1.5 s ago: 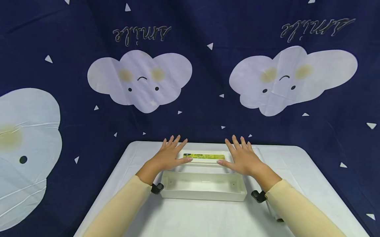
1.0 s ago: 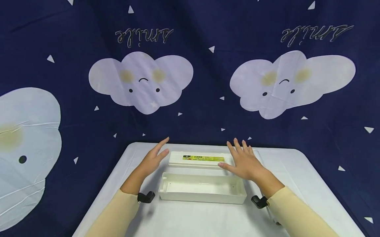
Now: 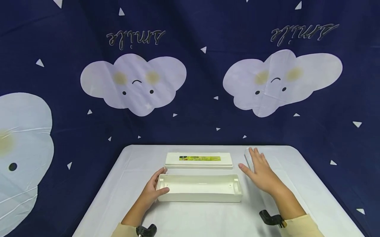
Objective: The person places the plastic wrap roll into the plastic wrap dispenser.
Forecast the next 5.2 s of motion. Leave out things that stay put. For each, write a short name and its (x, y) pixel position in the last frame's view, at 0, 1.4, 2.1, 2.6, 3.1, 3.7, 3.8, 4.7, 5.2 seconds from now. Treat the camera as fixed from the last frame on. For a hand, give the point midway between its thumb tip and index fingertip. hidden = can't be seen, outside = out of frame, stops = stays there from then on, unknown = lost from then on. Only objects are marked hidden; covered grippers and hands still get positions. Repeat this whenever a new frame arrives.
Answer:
plastic wrap roll: (249, 161) (260, 177) (260, 178) (261, 177) (259, 176) (256, 168) (253, 167) (223, 163) (210, 173)
right hand: (247, 156) (270, 193) (270, 194) (272, 192) (272, 191) (269, 182) (268, 181) (245, 176) (233, 180)

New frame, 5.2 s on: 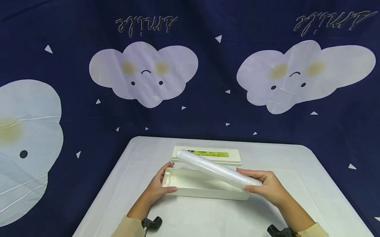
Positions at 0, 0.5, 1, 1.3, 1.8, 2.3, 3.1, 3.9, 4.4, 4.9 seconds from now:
plastic wrap roll: (218, 171) (210, 175) (206, 179) stops
right hand: (243, 180) (234, 179) (231, 179) (228, 179) (227, 180) (227, 182) (225, 184) (226, 184) (236, 175) (244, 178)

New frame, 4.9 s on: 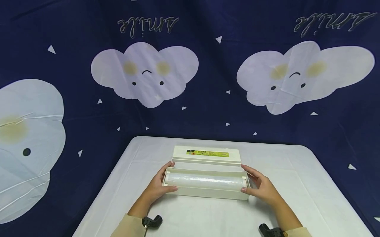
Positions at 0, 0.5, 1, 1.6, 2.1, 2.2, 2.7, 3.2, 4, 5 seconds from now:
white dispenser lid with yellow-green label: (207, 154) (207, 154) (207, 154) (207, 154) (207, 154) (207, 154) (207, 153) (207, 153) (206, 153) (202, 148)
left hand: (174, 174) (174, 175) (164, 158) (173, 149) (180, 152) (180, 152) (179, 153) (180, 154) (179, 153) (175, 149)

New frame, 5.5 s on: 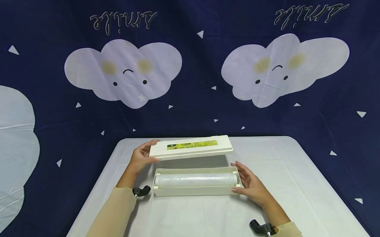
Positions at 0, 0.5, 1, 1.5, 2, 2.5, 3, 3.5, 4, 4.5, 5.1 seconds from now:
white dispenser lid with yellow-green label: (191, 146) (193, 157) (193, 168) (194, 171) (197, 171) (198, 172) (197, 172) stops
left hand: (158, 152) (156, 162) (155, 171) (156, 173) (159, 173) (160, 175) (159, 177) (160, 181) (161, 183) (162, 178) (163, 177)

